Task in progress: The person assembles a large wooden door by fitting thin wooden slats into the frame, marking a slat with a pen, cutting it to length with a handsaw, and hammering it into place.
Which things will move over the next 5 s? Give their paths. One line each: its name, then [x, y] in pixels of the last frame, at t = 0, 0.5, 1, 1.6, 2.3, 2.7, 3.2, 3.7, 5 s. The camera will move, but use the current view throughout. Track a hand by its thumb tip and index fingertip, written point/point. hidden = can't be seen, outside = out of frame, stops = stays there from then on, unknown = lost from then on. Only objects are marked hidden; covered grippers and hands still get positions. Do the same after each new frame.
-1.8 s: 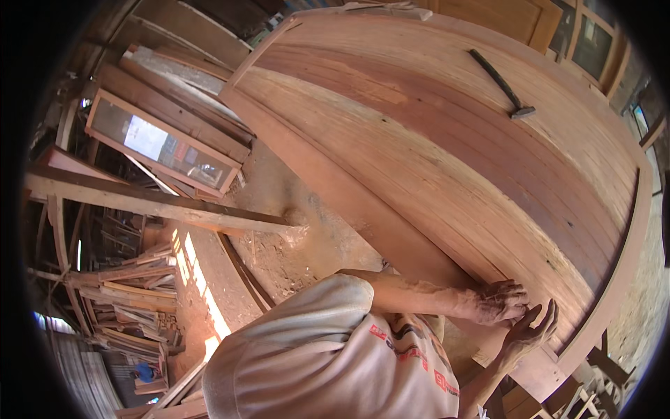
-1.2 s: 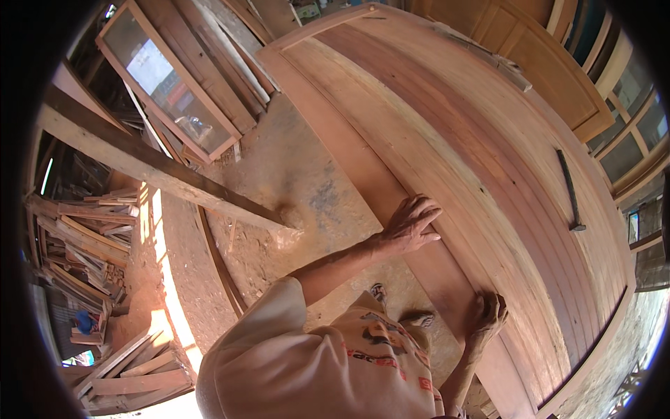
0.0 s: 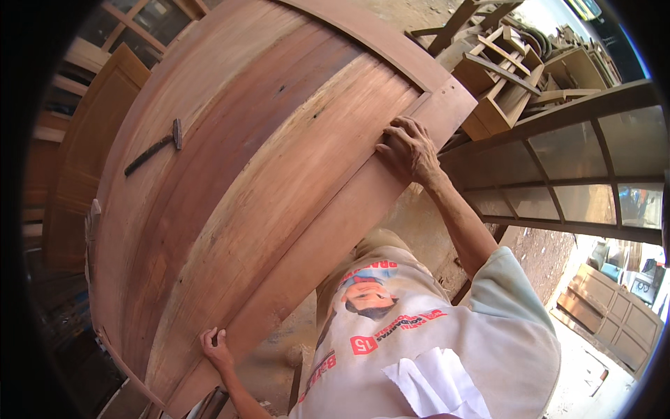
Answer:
long thin wooden slat: [306, 228] [321, 206] [353, 174] [364, 164] [371, 155] [372, 152] [382, 143] [395, 150] [401, 164]
left hand: [223, 332]/[216, 331] [333, 188]/[326, 174] [414, 113]/[408, 105] [414, 113]/[410, 105] [419, 112]/[414, 106] [417, 112]/[412, 105] [423, 114]/[418, 106] [440, 123]/[437, 113] [455, 123]/[449, 113]
right hand: [380, 148]/[387, 129] [387, 139]/[390, 124] [413, 86]/[418, 55] [415, 93]/[414, 52] [414, 91]/[418, 53] [412, 87]/[417, 52] [412, 89]/[418, 52] [457, 117]/[445, 104] [462, 119]/[461, 113]

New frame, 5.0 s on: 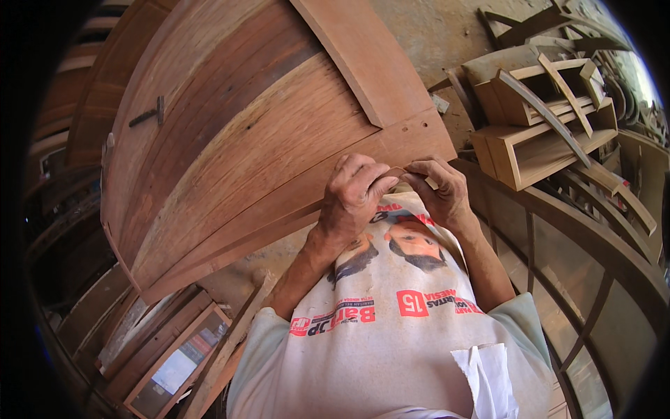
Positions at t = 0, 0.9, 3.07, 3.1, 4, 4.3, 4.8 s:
long thin wooden slat: [274, 223] [263, 202] [246, 209] [248, 209] [194, 219] stops
left hand: [390, 181]/[384, 168] [366, 145]/[359, 138] [281, 188]/[270, 190] [282, 189]/[271, 192] [265, 278]/[259, 275] [257, 268]/[257, 263] [235, 292]/[236, 290]
right hand: [407, 177]/[410, 169] [415, 157]/[420, 150] [410, 105]/[416, 97] [409, 105]/[415, 96] [278, 162]/[280, 130] [249, 158]/[250, 135] [163, 266]/[158, 262]

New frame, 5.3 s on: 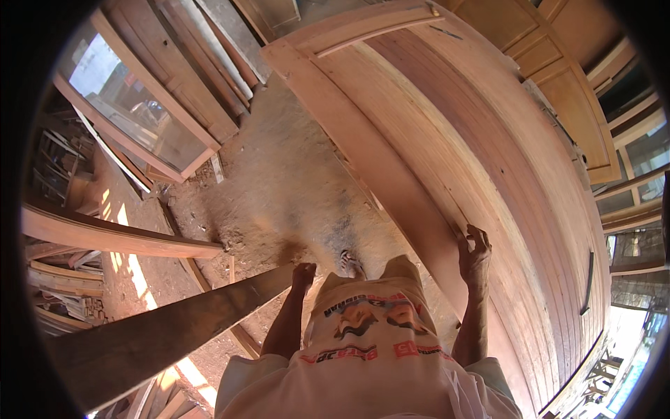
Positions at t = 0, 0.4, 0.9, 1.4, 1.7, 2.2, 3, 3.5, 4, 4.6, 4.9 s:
long thin wooden slat: [459, 233] [459, 233] [459, 233] [459, 233] [459, 233] [407, 218] [394, 175] [373, 133] [353, 83] [345, 85] [342, 83]
black pen: [446, 32] [446, 32] [446, 32] [453, 37] [394, 46] [319, 67] [320, 79] [320, 87] [313, 68] [296, 75] [295, 75]
left hand: [316, 264]/[313, 267] [308, 180]/[308, 182] [235, 215]/[237, 217] [220, 172]/[218, 173] [241, 71]/[243, 70] [334, 63]/[344, 63] [338, 63]/[344, 62] [306, 67]/[319, 61] [301, 66]/[318, 61] [321, 61]/[328, 65] [321, 62]/[327, 65]
right hand: [463, 234]/[469, 226] [461, 185]/[466, 183] [441, 49]/[442, 35] [447, 39]/[448, 37] [394, 51]/[398, 49] [319, 76]/[327, 72] [318, 76]/[324, 78] [318, 75]/[324, 78] [311, 77]/[325, 77] [292, 81]/[305, 82] [288, 82]/[302, 85]

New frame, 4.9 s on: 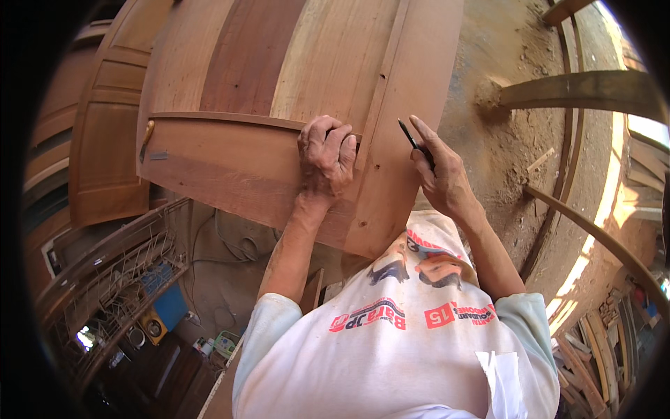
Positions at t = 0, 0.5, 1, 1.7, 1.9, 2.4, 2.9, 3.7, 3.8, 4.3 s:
black pen: [414, 141] [423, 177] [410, 176] stops
left hand: [353, 137]/[348, 127] [360, 148]/[353, 127] [363, 153]/[360, 126] [364, 160]/[358, 128] [364, 162]/[358, 128] [365, 172]/[359, 131] stops
right hand: [420, 156]/[412, 130] [408, 168]/[406, 156] [395, 159]/[391, 150] [389, 157]/[386, 152] stops

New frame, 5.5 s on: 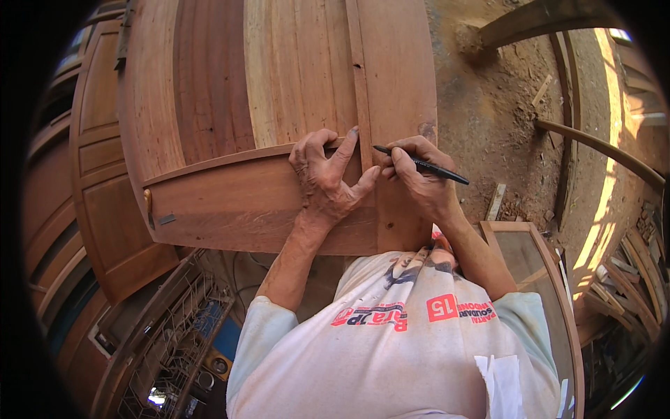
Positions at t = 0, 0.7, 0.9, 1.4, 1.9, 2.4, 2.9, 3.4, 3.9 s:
long thin wooden slat: [357, 44] [357, 45] [357, 45] [356, 45] [356, 43] [357, 41] [356, 20] outside outside
black pen: [421, 164] [423, 164] [422, 164] [425, 165] [430, 165] [425, 164] [420, 135] [381, 111] [382, 122]
left hand: [372, 171]/[353, 132] [374, 171]/[355, 134] [374, 172]/[355, 134] [375, 171]/[353, 132] [373, 172]/[353, 134] [373, 169]/[354, 132] [379, 159]/[356, 125] [371, 148]/[353, 119] [374, 159]/[355, 139]
right hand: [395, 150]/[389, 149] [396, 151]/[391, 148] [396, 150]/[390, 147] [398, 151]/[391, 149] [404, 150]/[395, 149] [403, 150]/[393, 147] [396, 140]/[394, 139] [363, 129]/[388, 123] [360, 138]/[379, 136]

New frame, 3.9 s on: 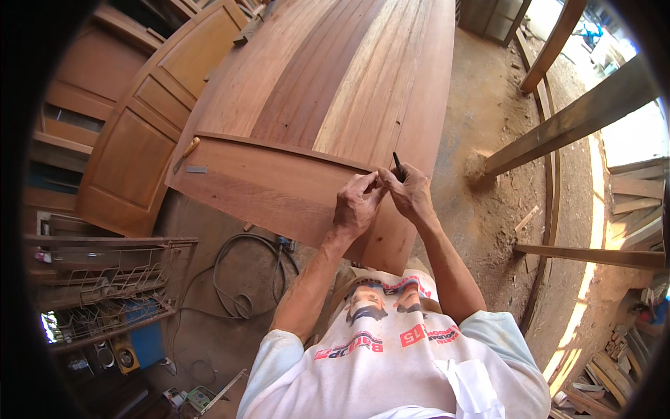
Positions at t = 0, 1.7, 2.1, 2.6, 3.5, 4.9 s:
long thin wooden slat: [408, 84] [276, 87] [223, 75] [155, 91] [147, 70] [235, 2]
black pen: [399, 168] [290, 168] [244, 130] [237, 119] [258, 138] [227, 139]
left hand: [385, 188]/[378, 172] [256, 281]/[260, 269] [211, 238]/[217, 228] [148, 188]/[158, 179] [138, 132]/[145, 128] [206, 45]/[214, 43]
right hand: [383, 170]/[393, 180] [274, 159]/[279, 170] [230, 125]/[234, 134] [231, 118]/[240, 113] [256, 137]/[265, 131] [204, 43]/[214, 43]

